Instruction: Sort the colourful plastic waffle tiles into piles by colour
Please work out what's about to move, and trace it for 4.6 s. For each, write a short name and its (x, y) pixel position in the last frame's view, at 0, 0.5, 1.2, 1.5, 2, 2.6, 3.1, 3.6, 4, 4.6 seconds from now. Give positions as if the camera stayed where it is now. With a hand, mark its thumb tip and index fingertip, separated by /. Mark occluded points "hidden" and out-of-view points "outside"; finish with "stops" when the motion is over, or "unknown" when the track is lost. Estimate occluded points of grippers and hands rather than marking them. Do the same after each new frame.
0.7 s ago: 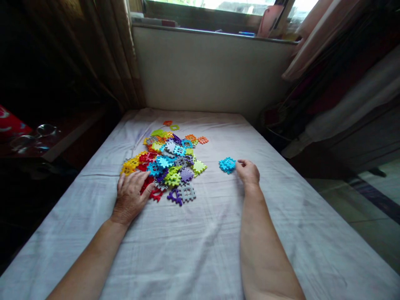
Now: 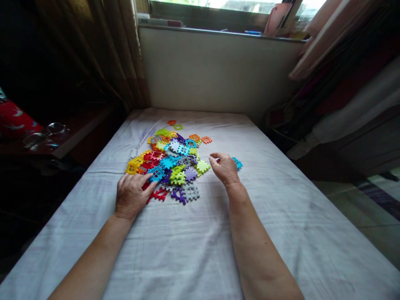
blue cut-out waffle tile: (156, 173) (156, 177) (162, 177) (226, 157) (239, 169) (242, 171) hidden hidden hidden hidden
blue square frame tile: hidden hidden (151, 179) (153, 176) (152, 177) (161, 180) (227, 164) (235, 166) stops
solid blue waffle tile: (168, 163) (168, 163) (168, 163) (168, 163) (168, 163) (168, 163) (168, 163) (168, 163) (168, 163) (155, 176)
left hand: (156, 181)/(153, 176) (158, 183)/(154, 173) (154, 183)/(155, 172) (150, 180)/(149, 172) (151, 183)/(151, 181) (152, 181)/(155, 179) (152, 181)/(154, 172) (151, 180)/(153, 173) (145, 176)/(147, 171) (148, 177)/(151, 172)
right hand: (211, 158)/(209, 156) (192, 163)/(189, 161) (168, 176)/(167, 175) (231, 155)/(228, 152) (244, 166)/(245, 162) (163, 184)/(163, 179) (232, 162)/(229, 166) (241, 163)/(239, 162) (173, 172)/(176, 156) (162, 188)/(162, 177)

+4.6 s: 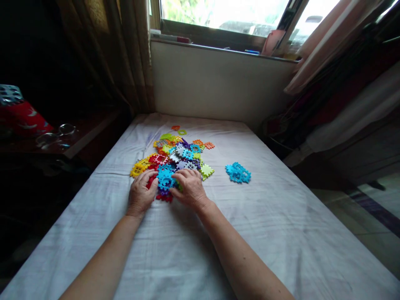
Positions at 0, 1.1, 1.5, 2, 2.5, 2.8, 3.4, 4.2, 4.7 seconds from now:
blue arch waffle tile: hidden hidden hidden (182, 175) (179, 176) (178, 175) (223, 160) (240, 171) (240, 171)
solid blue waffle tile: (166, 177) (166, 179) (165, 179) (165, 179) (165, 179) (165, 179) (165, 179) (170, 179) (200, 165)
purple window waffle tile: hidden (194, 168) (187, 172) (195, 201) stops
left hand: (156, 178)/(158, 174) (161, 181)/(161, 176) (160, 182)/(161, 178) (161, 182)/(161, 178) (165, 185)/(162, 174) (165, 185)/(163, 174) (164, 184)/(162, 173) (172, 188)/(164, 169) (168, 185)/(163, 168)
right hand: (169, 190)/(169, 179) (200, 166)/(197, 170) (194, 173)/(194, 174) (189, 176)/(187, 176) (180, 180)/(181, 174) (174, 182)/(177, 174) (220, 164)/(222, 161) (204, 166)/(201, 168) (206, 166)/(203, 162)

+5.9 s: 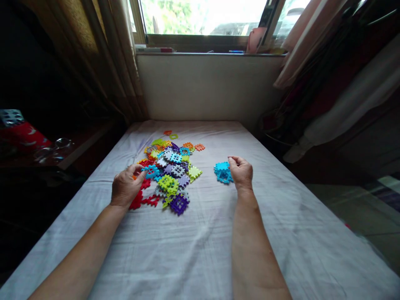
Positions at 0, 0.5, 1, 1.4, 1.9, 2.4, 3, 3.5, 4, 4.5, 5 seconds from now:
blue cut-out waffle tile: (151, 172) (191, 170) (242, 162) (233, 168) hidden hidden hidden hidden hidden hidden hidden
blue window waffle tile: (176, 158) (176, 158) (176, 158) (173, 161) (176, 162) (192, 174) (232, 172) (231, 172) (230, 173) hidden hidden
blue open frame tile: hidden hidden hidden hidden hidden hidden (159, 174) (161, 179) (155, 183) (190, 172) (235, 179)
lime green window waffle tile: (168, 184) (168, 184) (168, 184) (168, 184) (168, 184) (168, 184) (168, 184) (177, 187) (176, 193) stops
left hand: (145, 171)/(144, 169) (187, 166)/(185, 166) (176, 165)/(175, 156) (169, 167)/(171, 164) (176, 166)/(175, 157) (192, 180)/(188, 164) (154, 183)/(157, 178) (160, 188)/(170, 183) (154, 192)/(156, 187) (153, 191)/(155, 178) (148, 187)/(151, 181)
right hand: (229, 158)/(226, 158) (193, 168)/(193, 167) (245, 164)/(245, 161) (236, 169)/(235, 165) (238, 162)/(233, 159) (194, 172)/(193, 171) (242, 170)/(239, 166) (214, 162)/(210, 161) (170, 194)/(171, 189) (197, 175)/(197, 168) (242, 179)/(242, 176)

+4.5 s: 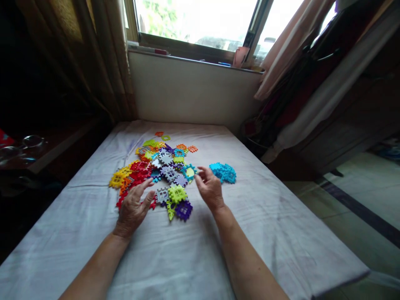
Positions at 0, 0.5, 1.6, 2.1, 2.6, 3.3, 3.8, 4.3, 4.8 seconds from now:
blue open frame tile: (189, 172) (228, 178) (226, 180) hidden hidden hidden hidden hidden hidden
blue waffle tile: (156, 176) (156, 176) (155, 177) (183, 182) (221, 170) (225, 170) hidden hidden hidden
blue square frame tile: (179, 153) (179, 153) (179, 153) (179, 153) (179, 153) (179, 153) (178, 151) (215, 153) (221, 166)
purple window waffle tile: (183, 210) (183, 210) (183, 210) (183, 210) (185, 203) (154, 194) stops
left hand: (153, 193)/(153, 180) (146, 190)/(147, 183) (153, 181)/(150, 183) (177, 184)/(179, 182) (191, 205)/(190, 189) (125, 176)/(127, 175) (110, 176)/(114, 176) stops
right hand: (196, 175)/(195, 169) (235, 178)/(233, 175) (233, 177)/(230, 174) (203, 180)/(199, 177) (225, 170)/(225, 167) (195, 158)/(194, 154) (181, 157)/(181, 155) (221, 154)/(220, 154) (228, 158)/(222, 159)

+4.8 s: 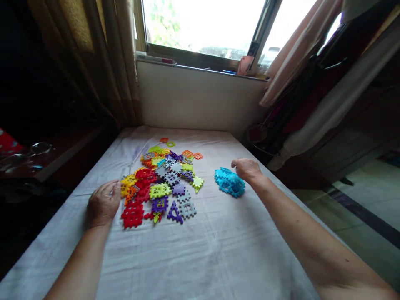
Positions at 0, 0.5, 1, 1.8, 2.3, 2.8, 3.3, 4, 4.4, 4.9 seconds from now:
pile of blue waffle tiles: (229, 182) (229, 182) (229, 182) (224, 179) (229, 162) (232, 153) stops
purple window waffle tile: (159, 204) (159, 204) (159, 204) (159, 204) (159, 204) (159, 204) (159, 204) (159, 204) (179, 220) (172, 220)
lime green window waffle tile: (160, 191) (160, 191) (160, 191) (160, 191) (160, 191) (160, 191) (160, 191) (168, 208) (171, 210) (165, 204)
left hand: (117, 185)/(120, 185) (113, 184)/(119, 185) (114, 184)/(119, 186) (115, 184)/(119, 186) (115, 185)/(118, 187) (115, 186)/(117, 188) (130, 189)/(129, 182) (152, 197)/(147, 180) (173, 220)/(168, 192) (156, 209)/(148, 190)
right hand: (236, 167)/(229, 167) (164, 162)/(156, 160) (170, 158)/(167, 157) (218, 188)/(220, 172) (219, 164)/(220, 158) (222, 151)/(227, 147) (193, 156)/(198, 150) (171, 193)/(171, 181) (200, 195)/(196, 188) (203, 199)/(200, 191)

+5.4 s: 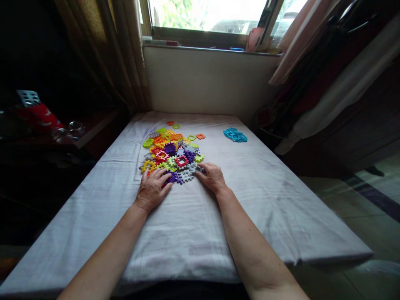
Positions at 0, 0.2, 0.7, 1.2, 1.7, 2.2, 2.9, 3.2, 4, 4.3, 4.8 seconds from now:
grey triangular waffle tile: (200, 169) (208, 165) (214, 166) (220, 166) (220, 166) (220, 166) hidden hidden hidden hidden hidden
grey waffle tile: (193, 167) (193, 167) (193, 167) (194, 169) (228, 165) (227, 165) hidden hidden hidden hidden hidden
grey window waffle tile: (186, 175) (186, 175) (186, 175) (186, 175) (186, 175) (187, 174) (222, 163) stops
red square frame tile: (181, 162) (181, 162) (181, 162) (181, 162) (181, 162) (181, 162) (181, 162) (181, 162) (186, 164) (170, 179) (168, 179)
left hand: (171, 183)/(172, 175) (164, 181)/(166, 175) (164, 182)/(160, 171) (157, 181)/(158, 173) (157, 181)/(157, 173) (157, 181)/(158, 173) (157, 180)/(159, 172) (157, 180)/(158, 172) (158, 181)/(159, 172) (158, 180)/(158, 169) (166, 184)/(167, 177)
right hand: (196, 172)/(195, 166) (206, 166)/(205, 162) (204, 168)/(204, 163) (197, 171)/(197, 167) (229, 166)/(230, 165) (186, 178)/(191, 172) (222, 167)/(225, 163) (207, 166)/(206, 162) (189, 167)/(186, 169) (185, 171)/(180, 170) (193, 168)/(191, 169)

